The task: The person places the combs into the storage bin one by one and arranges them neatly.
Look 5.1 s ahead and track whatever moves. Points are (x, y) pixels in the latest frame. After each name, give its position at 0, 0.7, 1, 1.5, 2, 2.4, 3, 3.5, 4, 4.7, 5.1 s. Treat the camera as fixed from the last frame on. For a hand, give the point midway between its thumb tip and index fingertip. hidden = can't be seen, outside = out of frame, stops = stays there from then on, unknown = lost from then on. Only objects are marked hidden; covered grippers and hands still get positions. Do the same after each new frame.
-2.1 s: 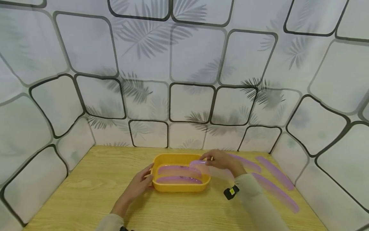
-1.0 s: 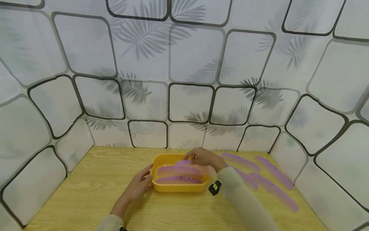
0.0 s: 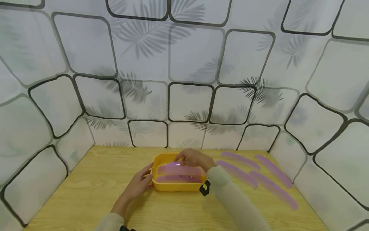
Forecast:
translucent purple comb: (185, 169) (179, 172) (178, 177) stops
right hand: (177, 163) (172, 167) (171, 170) (171, 172) (171, 173) (171, 173) (172, 174) (174, 171) (180, 166) (192, 162) (201, 161)

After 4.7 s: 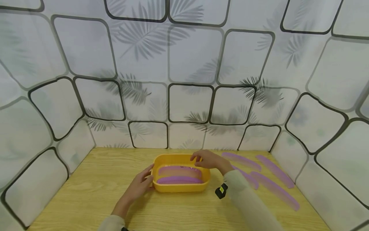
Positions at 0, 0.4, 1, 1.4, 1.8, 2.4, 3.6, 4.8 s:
right hand: (193, 163) (202, 162) (215, 162) (225, 162) (233, 165) (238, 168) (238, 172) (239, 170)

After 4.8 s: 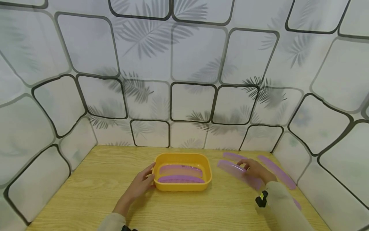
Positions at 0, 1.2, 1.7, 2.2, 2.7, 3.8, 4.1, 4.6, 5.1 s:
translucent purple comb: (240, 173) (240, 171) (239, 169) (238, 166) (234, 164) (225, 157) (221, 157) (212, 158) (204, 158)
right hand: (241, 170) (238, 165) (238, 163) (236, 161) (232, 158) (225, 152) (219, 151) (212, 152) (203, 153)

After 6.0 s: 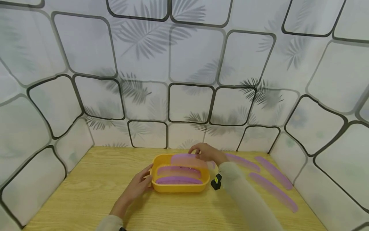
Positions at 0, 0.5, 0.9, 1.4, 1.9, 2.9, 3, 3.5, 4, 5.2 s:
translucent purple comb: (193, 161) (187, 163) (182, 166) (180, 167) (179, 170) stops
right hand: (192, 155) (187, 157) (182, 160) (181, 162) (181, 164) (188, 160) (191, 158) (211, 160) (231, 165) (269, 174)

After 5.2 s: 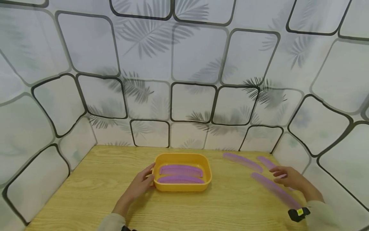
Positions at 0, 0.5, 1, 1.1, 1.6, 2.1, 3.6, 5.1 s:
translucent purple comb: (277, 190) (277, 190) (277, 190) (277, 190) (278, 190) (276, 188) (243, 164) (212, 160)
right hand: (271, 175) (276, 182) (275, 186) (275, 187) (275, 187) (274, 182) (237, 158) (209, 155)

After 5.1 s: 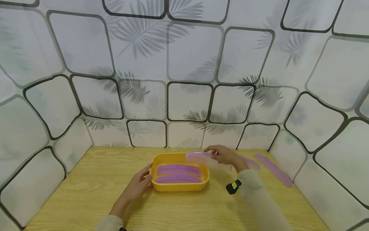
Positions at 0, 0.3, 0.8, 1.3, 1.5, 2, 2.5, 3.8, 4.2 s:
translucent purple comb: (208, 159) (203, 160) (194, 162) (188, 166) (185, 168) (181, 172) (180, 175) (180, 178) (180, 178)
right hand: (207, 155) (202, 155) (193, 157) (188, 160) (186, 160) (182, 165) (182, 168) (182, 173) (184, 171)

